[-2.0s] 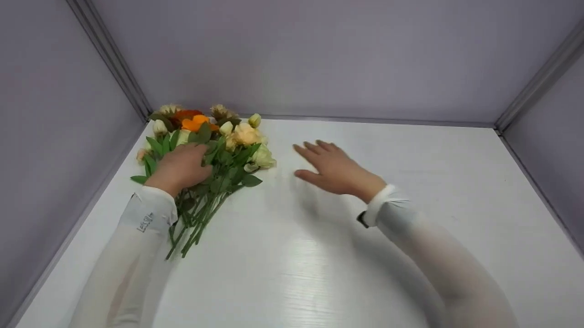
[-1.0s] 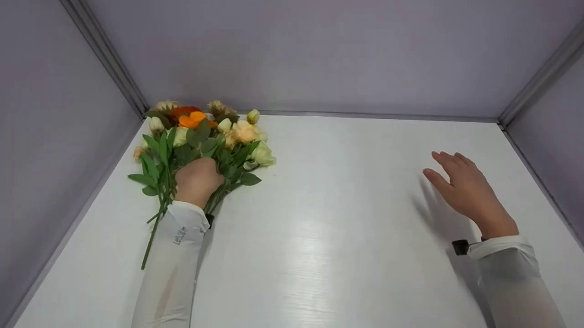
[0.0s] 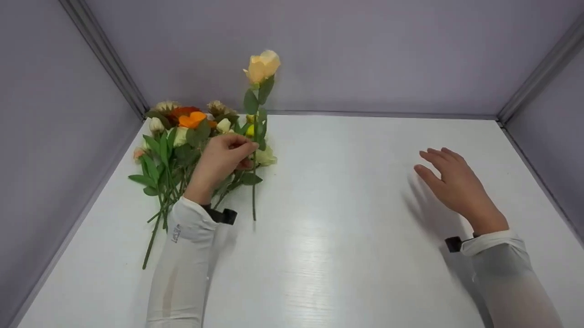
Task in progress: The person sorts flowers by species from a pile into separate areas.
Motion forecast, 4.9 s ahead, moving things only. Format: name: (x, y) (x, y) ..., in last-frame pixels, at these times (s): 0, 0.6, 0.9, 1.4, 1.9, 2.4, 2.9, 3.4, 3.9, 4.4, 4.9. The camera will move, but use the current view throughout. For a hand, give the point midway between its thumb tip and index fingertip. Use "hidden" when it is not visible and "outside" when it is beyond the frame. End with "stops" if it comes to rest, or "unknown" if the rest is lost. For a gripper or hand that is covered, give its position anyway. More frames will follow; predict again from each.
peach rose: (256, 128) (319, 122) (341, 129) (354, 136) (363, 134) (458, 138) (488, 156) (488, 159) (489, 160) (499, 157) (499, 157)
left hand: (258, 146) (323, 143) (343, 150) (355, 157) (359, 155) (367, 173) unknown
right hand: (418, 161) (402, 166) (368, 182) (356, 194) (375, 180) (461, 176) (496, 191) (498, 194) (498, 193) (454, 159) (377, 184)

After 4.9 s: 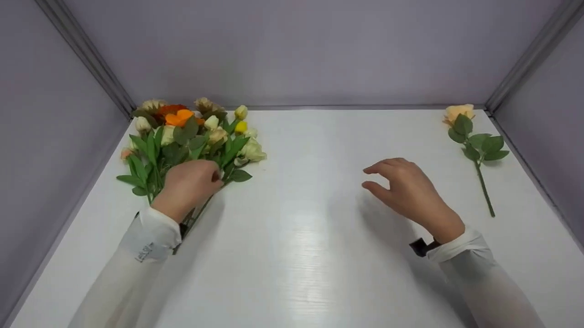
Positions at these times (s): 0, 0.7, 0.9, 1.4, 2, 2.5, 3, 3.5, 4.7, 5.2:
pale yellow rose: (224, 179) (223, 180) (231, 181) (298, 147) (336, 125) (343, 129) (384, 119) (460, 141) (462, 150) (462, 150)
left hand: (219, 184) (210, 200) (223, 196) (295, 162) (339, 147) (345, 153) (363, 161) (394, 215) (379, 199) (264, 176)
right hand: (364, 178) (347, 187) (351, 184) (357, 180) (342, 182) (344, 182) (391, 165) (468, 178) (457, 161) (376, 168)

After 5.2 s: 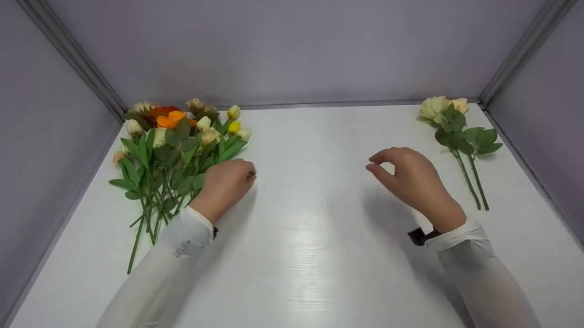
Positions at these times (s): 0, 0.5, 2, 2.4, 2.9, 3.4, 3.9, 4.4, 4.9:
white tulip: (224, 156) (224, 156) (290, 106) (335, 103) (344, 110) (393, 133) (387, 145) stops
left hand: (257, 176) (200, 191) (288, 139) (335, 134) (341, 138) (312, 175) (295, 190) (271, 189) (216, 175)
right hand: (369, 165) (327, 195) (336, 175) (337, 167) (347, 167) (400, 170) (400, 178) (396, 174) (338, 181)

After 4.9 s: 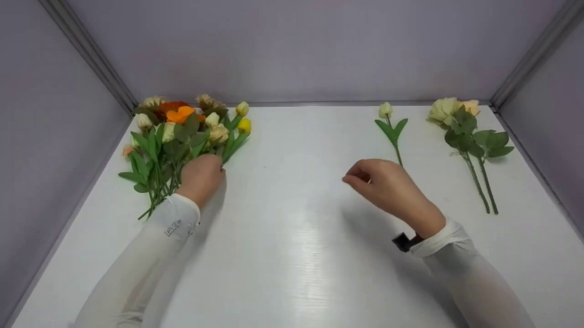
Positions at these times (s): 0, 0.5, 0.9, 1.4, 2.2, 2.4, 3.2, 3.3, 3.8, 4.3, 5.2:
yellow tulip: (224, 161) (223, 165) (229, 165) (280, 131) (327, 126) (326, 124) (376, 135) (382, 140) (381, 149) stops
left hand: (223, 171) (218, 167) (224, 168) (279, 141) (330, 143) (330, 141) (350, 172) (351, 178) (351, 185) (344, 179) (190, 161)
right hand: (346, 180) (315, 199) (312, 197) (329, 174) (329, 169) (330, 170) (383, 161) (389, 165) (392, 171) (385, 160) (314, 188)

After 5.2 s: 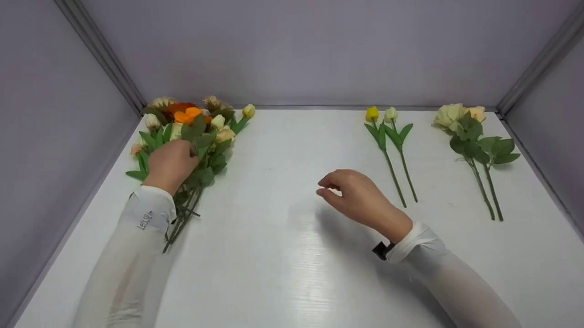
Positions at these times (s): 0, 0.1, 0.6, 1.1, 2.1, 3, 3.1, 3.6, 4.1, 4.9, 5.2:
white tulip: (201, 151) (201, 151) (199, 155) (208, 146) (322, 117) (325, 114) (341, 115) (400, 138) (398, 151) (389, 148) (389, 148)
left hand: (196, 161) (193, 165) (193, 169) (209, 155) (323, 129) (326, 128) (333, 133) (356, 188) (366, 208) (290, 170) (218, 159)
right hand: (319, 190) (312, 196) (310, 201) (316, 194) (328, 174) (348, 172) (364, 169) (417, 176) (411, 187) (386, 171) (355, 171)

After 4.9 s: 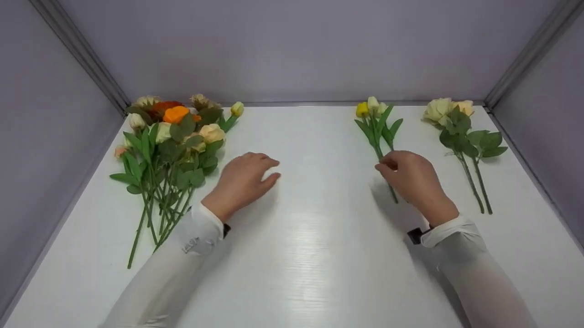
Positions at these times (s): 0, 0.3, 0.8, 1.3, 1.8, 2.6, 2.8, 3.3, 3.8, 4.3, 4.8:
orange rose: (172, 152) (172, 152) (172, 152) (170, 155) (173, 152) (277, 95) (310, 93) (304, 96) (309, 93) (310, 89) (417, 77)
left hand: (280, 169) (207, 159) (173, 172) (175, 176) (177, 166) (276, 120) (307, 121) (310, 124) (313, 127) (314, 125) (373, 169)
right hand: (377, 167) (346, 168) (290, 190) (287, 195) (289, 193) (307, 164) (313, 159) (313, 163) (313, 164) (318, 158) (412, 138)

